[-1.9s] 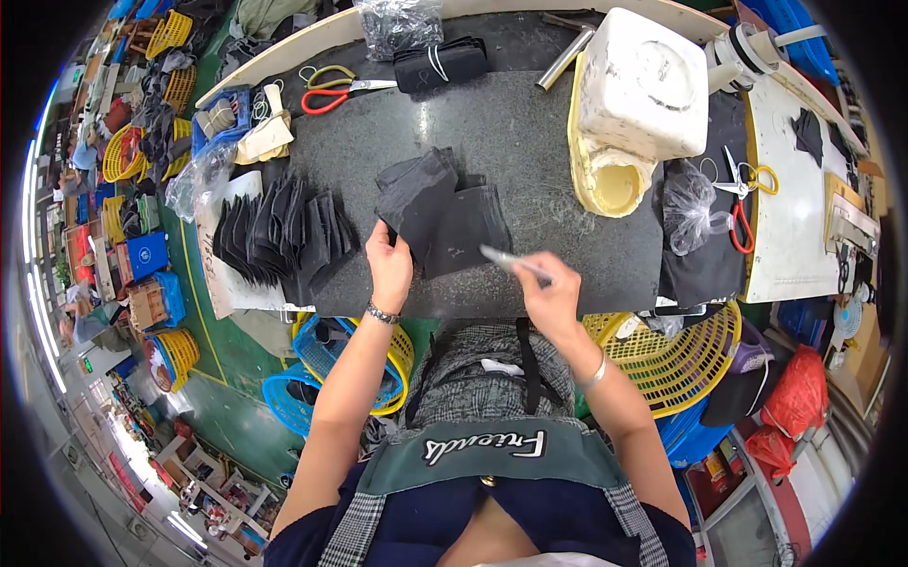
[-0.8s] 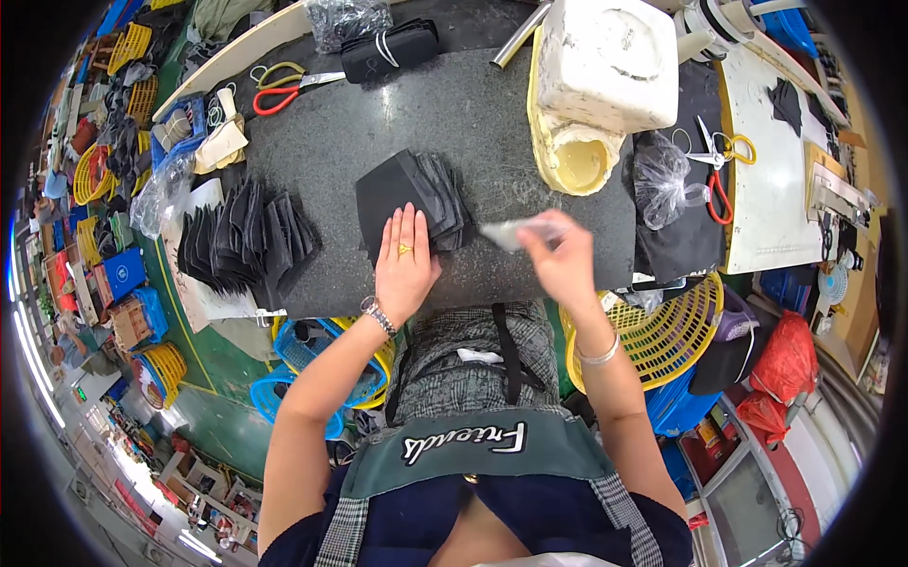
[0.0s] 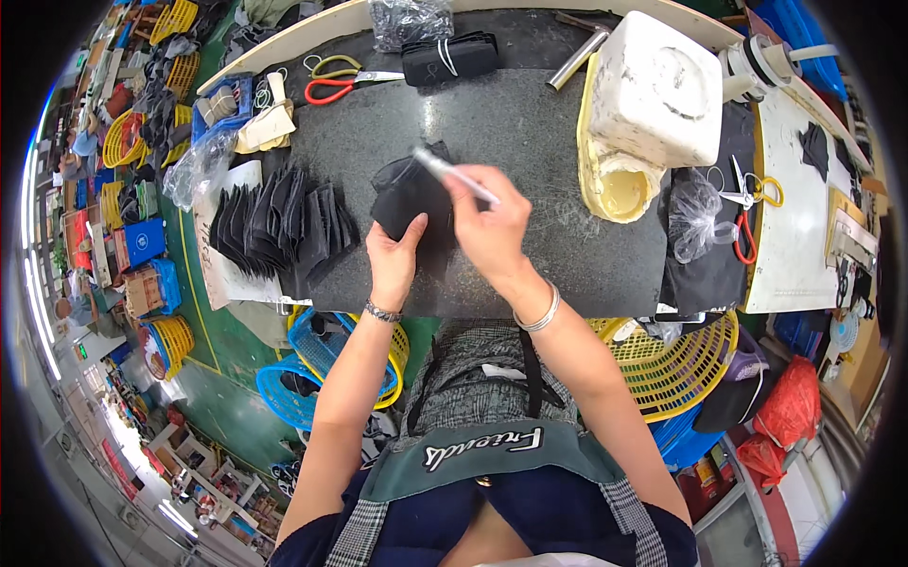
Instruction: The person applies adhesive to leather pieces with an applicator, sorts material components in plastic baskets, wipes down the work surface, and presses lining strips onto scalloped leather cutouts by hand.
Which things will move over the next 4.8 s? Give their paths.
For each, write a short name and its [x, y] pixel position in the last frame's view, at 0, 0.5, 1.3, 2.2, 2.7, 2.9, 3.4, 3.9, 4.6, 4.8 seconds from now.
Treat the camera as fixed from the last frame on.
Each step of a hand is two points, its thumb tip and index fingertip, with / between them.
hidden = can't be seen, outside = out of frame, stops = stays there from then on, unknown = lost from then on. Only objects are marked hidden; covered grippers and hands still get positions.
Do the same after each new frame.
glue brush: [454, 174] [427, 170] [648, 219] [568, 262] [658, 304] [619, 335] [658, 193] [614, 190] hidden hidden
small stack of black leather pieces: [413, 198] [407, 198] [443, 201] [460, 277] [451, 279] [500, 295] [403, 293] [223, 237] hidden hidden
long fanned row of black leather pieces: [281, 224] [281, 224] [281, 224] [281, 224] [281, 224] [281, 224] [281, 224] [274, 225] [341, 234] [398, 288]
left hand: [422, 216]/[411, 202] [418, 215]/[412, 207] [443, 254]/[456, 209] [423, 288]/[430, 259] [422, 296]/[434, 260] [463, 299]/[469, 273] [373, 322]/[360, 293] [239, 260]/[204, 247] [289, 295]/[265, 265] [359, 329]/[336, 303]
right hand: [445, 183]/[446, 179] [433, 176]/[430, 174] [641, 225]/[642, 224] [606, 251]/[587, 253] [622, 280]/[616, 282] [605, 285]/[595, 298] [649, 197]/[676, 192] [398, 257]/[407, 237] [375, 289]/[381, 273] [425, 326]/[448, 295]

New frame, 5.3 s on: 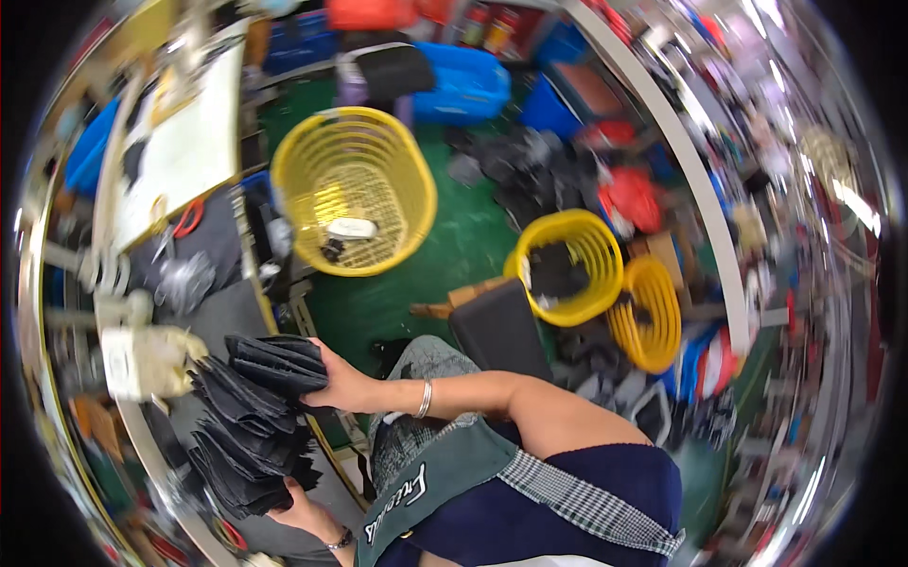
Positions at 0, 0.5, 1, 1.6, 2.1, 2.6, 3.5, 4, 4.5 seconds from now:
long fanned row of black leather pieces: [253, 422] [261, 314] [417, 249] [541, 137] [502, 87] [468, 47] [456, 63] stops
bright blue solid-bottom rectangular basket: [457, 82] [457, 82] [457, 82] [457, 82] [457, 82] [457, 82] [429, 76] [427, 74] [451, 46]
left hand: [282, 479]/[257, 482] [236, 400]/[204, 366] [363, 282]/[342, 240] [501, 107]/[484, 90] [469, 64]/[451, 53] [447, 32]/[436, 27] [362, 65]/[350, 58] [360, 60]/[357, 60] [380, 26]/[380, 25]
right hand: [303, 403]/[287, 348] [359, 403]/[387, 337] [486, 325]/[508, 300] [575, 150]/[592, 156] [537, 87]/[550, 92] [490, 41]/[497, 44] [496, 76]/[499, 80] [497, 73]/[501, 75] [519, 44]/[521, 47]

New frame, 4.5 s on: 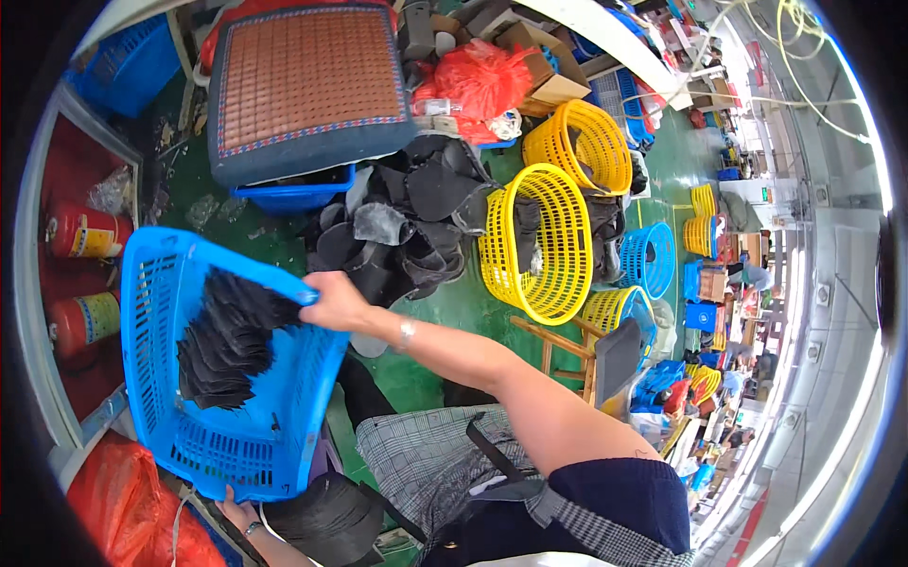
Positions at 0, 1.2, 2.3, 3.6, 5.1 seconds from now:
bright blue solid-bottom rectangular basket: [230, 366] [625, 380] [659, 308] [679, 229] [657, 191]
left hand: [226, 483]/[214, 477] [582, 477]/[569, 433] [652, 324]/[644, 289] [670, 283]/[663, 284] [661, 273]/[661, 283]
right hand: [312, 310]/[312, 300] [658, 402]/[657, 396] [673, 363]/[669, 349] [687, 276]/[689, 275] [642, 338]/[641, 344]

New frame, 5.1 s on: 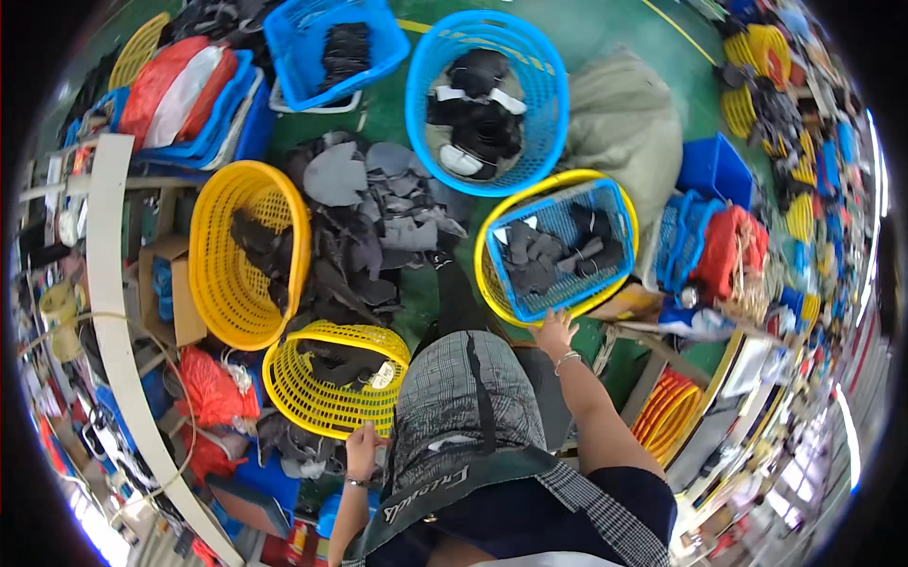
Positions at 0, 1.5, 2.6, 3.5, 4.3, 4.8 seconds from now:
heap of gray fleece-lined fabric pieces: [369, 220] [369, 220] [369, 220] [369, 220] [391, 224] [224, 270]
left hand: [367, 423]/[377, 441] [516, 473]/[510, 468] [561, 452]/[557, 448] [357, 312]/[345, 333] [375, 290]/[371, 291] [241, 374]/[238, 370]
right hand: [528, 327]/[548, 309] [575, 490]/[558, 481] [620, 450]/[611, 435] [413, 220]/[440, 197] [421, 234]/[435, 222] [298, 283]/[303, 280]

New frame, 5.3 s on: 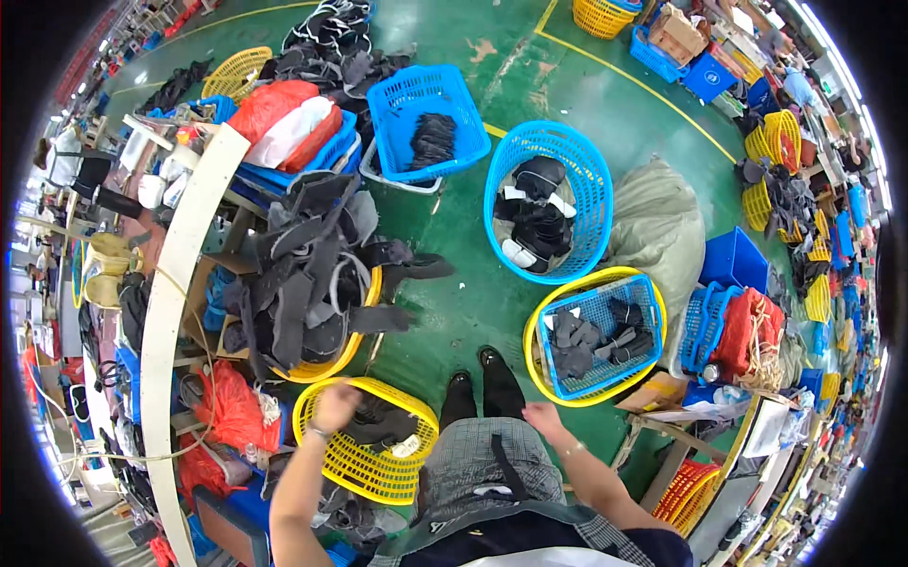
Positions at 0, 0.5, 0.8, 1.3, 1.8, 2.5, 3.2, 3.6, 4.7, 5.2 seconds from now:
left hand: [351, 396]/[349, 386] [484, 510]/[486, 497] [509, 512]/[509, 502] [541, 505]/[538, 495] [540, 481]/[535, 471] [495, 345]/[497, 348] [474, 327]/[480, 329] [463, 329]/[468, 333] [528, 495]/[522, 490] [663, 477]/[661, 475]
right hand: [519, 405]/[518, 407] [511, 494]/[507, 481] [532, 507]/[525, 495] [566, 502]/[556, 491] [559, 472]/[552, 464] [520, 338]/[518, 339] [494, 304]/[493, 308] [476, 309]/[469, 308] [512, 519]/[511, 516] [546, 519]/[555, 519]

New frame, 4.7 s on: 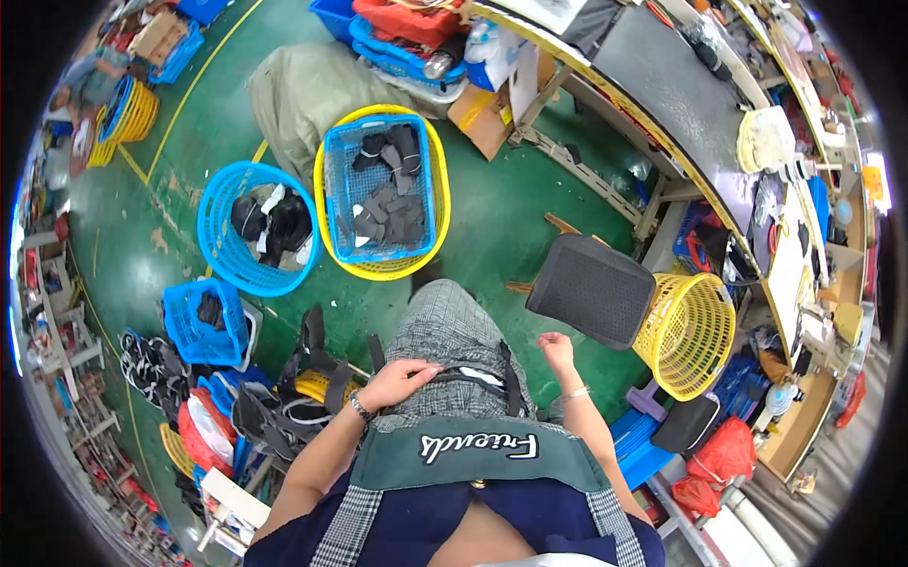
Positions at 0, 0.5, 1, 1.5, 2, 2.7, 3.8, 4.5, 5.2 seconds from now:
tied bundle of black strips: [372, 147] [372, 147] [372, 147] [372, 147] [372, 147] [372, 147] [374, 156] [425, 206] [378, 151]
left hand: [431, 374]/[437, 370] [495, 176]/[497, 176] [622, 89]/[631, 82] [616, 92]/[624, 84] [618, 84]/[627, 74] [497, 240]/[485, 236] [448, 256]/[435, 265] [414, 211]/[410, 210] [434, 249]/[424, 266]
right hand: [539, 340]/[540, 337] [577, 285]/[587, 270] [589, 290]/[591, 267] [617, 288]/[617, 279] [640, 219]/[643, 216] [592, 180]/[588, 171] [390, 147]/[364, 145] [422, 185]/[412, 187] [405, 121]/[396, 107]

